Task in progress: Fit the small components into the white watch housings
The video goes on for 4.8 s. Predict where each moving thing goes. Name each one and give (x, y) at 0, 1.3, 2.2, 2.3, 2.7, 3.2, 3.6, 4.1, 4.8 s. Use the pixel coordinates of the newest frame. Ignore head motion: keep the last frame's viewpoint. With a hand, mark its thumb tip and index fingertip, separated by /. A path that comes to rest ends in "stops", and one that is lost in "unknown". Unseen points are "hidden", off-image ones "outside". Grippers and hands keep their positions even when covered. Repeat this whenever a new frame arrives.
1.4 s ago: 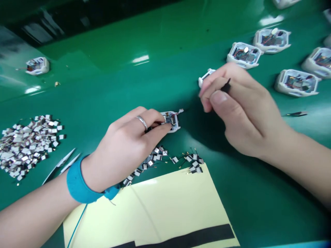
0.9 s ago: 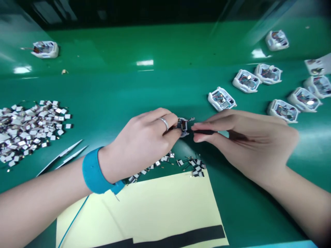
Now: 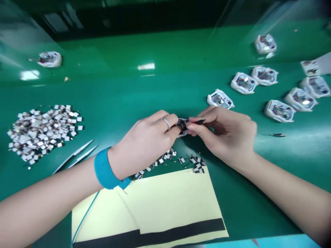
white watch housing: (182, 127) (179, 131) (180, 140) (180, 141) (175, 127) (105, 95) stops
white watch housing: (220, 101) (220, 101) (220, 101) (220, 101) (220, 101) (213, 103) (198, 103) (187, 109) (184, 107)
thin black tape strip: (198, 123) (199, 136) hidden hidden hidden hidden hidden hidden hidden
left hand: (174, 132)/(176, 132) (181, 146)/(195, 86) (187, 161)/(195, 99) (186, 162)/(196, 104) (182, 143)/(189, 96) (121, 120)/(132, 112) (140, 130)/(142, 132) (161, 117)/(162, 117) (191, 126)/(188, 127)
right hand: (192, 124)/(203, 131) (197, 122)/(188, 127) (196, 131)/(201, 139) (198, 134)/(199, 142) (193, 112)/(182, 119) (211, 116)/(214, 94) (198, 113)/(199, 97) (193, 110)/(187, 109) (194, 107)/(192, 109)

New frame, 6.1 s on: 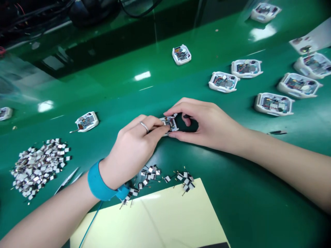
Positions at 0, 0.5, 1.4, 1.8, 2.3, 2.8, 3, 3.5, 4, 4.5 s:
white watch housing: (169, 125) (170, 123) (166, 126) (165, 126) (164, 126) (166, 126) (167, 125) (168, 126) (165, 124) (163, 137)
thin black tape strip: hidden hidden (204, 145) (204, 145) (209, 119) (203, 113) (187, 115) (182, 122) (180, 119) (177, 126)
left hand: (165, 131)/(169, 129) (168, 133)/(169, 130) (166, 133)/(168, 130) (163, 132)/(165, 131) (164, 132)/(167, 131) (166, 132)/(166, 132) (165, 132)/(165, 132) (167, 133)/(163, 133) (167, 135)/(166, 132) (162, 144)/(173, 103)
right hand: (172, 133)/(166, 118) (171, 133)/(166, 119) (191, 124)/(179, 118) (252, 136)/(215, 139) (217, 123)/(213, 119) (196, 117)/(205, 109) (181, 120)/(190, 115) (177, 125)/(183, 127) (175, 125)/(184, 127) (171, 135)/(173, 134)

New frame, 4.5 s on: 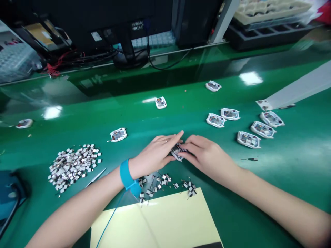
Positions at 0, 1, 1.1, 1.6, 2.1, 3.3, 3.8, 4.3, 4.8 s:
white watch housing: (178, 152) (178, 148) (178, 148) (180, 149) (180, 156) (130, 144) (126, 146) stops
white watch housing: (161, 103) (161, 103) (161, 103) (161, 103) (161, 103) (142, 106) (179, 135) (179, 136) (186, 141)
thin black tape strip: (189, 146) (187, 157) hidden hidden hidden hidden hidden hidden hidden
left hand: (176, 157)/(187, 131) (181, 160)/(179, 132) (180, 160)/(177, 131) (186, 167)/(175, 132) (185, 171)/(178, 140) (127, 157)/(133, 148) (137, 166)/(139, 169) (143, 157)/(145, 159) (180, 141)/(181, 142)
right hand: (183, 151)/(184, 151) (194, 146)/(179, 141) (191, 143)/(178, 142) (179, 143)/(180, 150) (184, 153)/(185, 154) (141, 109)/(138, 106) (180, 139)/(177, 131) (186, 137)/(182, 140) (191, 132)/(191, 132)

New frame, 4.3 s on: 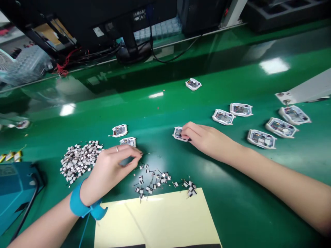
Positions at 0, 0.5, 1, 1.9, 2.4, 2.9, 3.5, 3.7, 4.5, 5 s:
white watch housing: (180, 134) (188, 140) (188, 136) (187, 139) stops
thin black tape strip: hidden hidden hidden hidden hidden hidden hidden hidden (207, 134) (197, 139)
left hand: (141, 155)/(144, 157) (181, 140)/(182, 141) (184, 152)/(193, 152) (184, 142)/(186, 143) (186, 143)/(189, 143) (188, 143)/(189, 142) (189, 144)/(187, 143) (188, 144)/(187, 143) (186, 143)/(186, 143) (185, 144)/(185, 143)
right hand: (188, 136)/(184, 138) (193, 130)/(193, 130) (193, 147)/(189, 147) (188, 146)/(186, 134) (189, 146)/(188, 138) (189, 146)/(189, 139) (189, 146)/(190, 139) (189, 146)/(189, 138) (203, 137)/(205, 134) (194, 139)/(196, 142)

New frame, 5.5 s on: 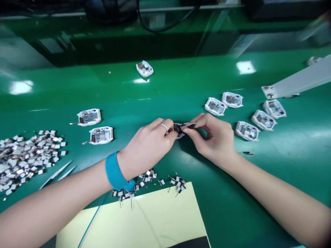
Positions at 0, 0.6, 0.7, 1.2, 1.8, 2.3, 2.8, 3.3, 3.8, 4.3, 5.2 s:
white watch housing: (178, 130) (164, 150) (164, 150) (163, 146) (161, 162) (164, 181) (157, 173) (160, 170) (126, 120) (114, 125) (114, 125)
white watch housing: (145, 69) (145, 69) (145, 69) (145, 69) (145, 69) (145, 69) (145, 69) (145, 69) (145, 69) (130, 76) (176, 134)
thin black tape strip: (190, 127) hidden hidden hidden hidden hidden hidden hidden hidden hidden (188, 140)
left hand: (173, 138)/(174, 136) (161, 159)/(175, 118) (160, 157)/(171, 119) (158, 157)/(166, 123) (154, 180)/(156, 133) (155, 200)/(149, 148) unknown
right hand: (187, 129)/(194, 133) (170, 145)/(164, 141) (171, 145)/(162, 141) (178, 147)/(172, 149) (176, 166)/(166, 159) unknown

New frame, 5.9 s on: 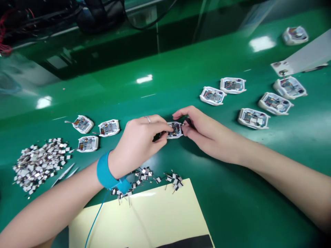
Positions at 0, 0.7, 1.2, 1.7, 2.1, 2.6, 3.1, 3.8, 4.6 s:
thin black tape strip: (188, 122) (192, 129) (192, 129) (191, 129) (192, 129) (192, 129) (194, 128) (190, 134) (188, 139)
left hand: (168, 132)/(174, 132) (173, 137)/(176, 137) (174, 135)/(177, 138) (171, 135)/(177, 139) (173, 135)/(177, 139) (176, 134)/(175, 140) (177, 134)/(177, 140) (171, 138)/(171, 139) (169, 135)/(167, 140)
right hand: (184, 129)/(175, 123) (181, 142)/(175, 130) (181, 142)/(176, 131) (181, 142)/(176, 131) (182, 142)/(176, 132) (182, 142)/(176, 132) (184, 136)/(178, 128) (185, 137)/(187, 139) (184, 137)/(187, 144)

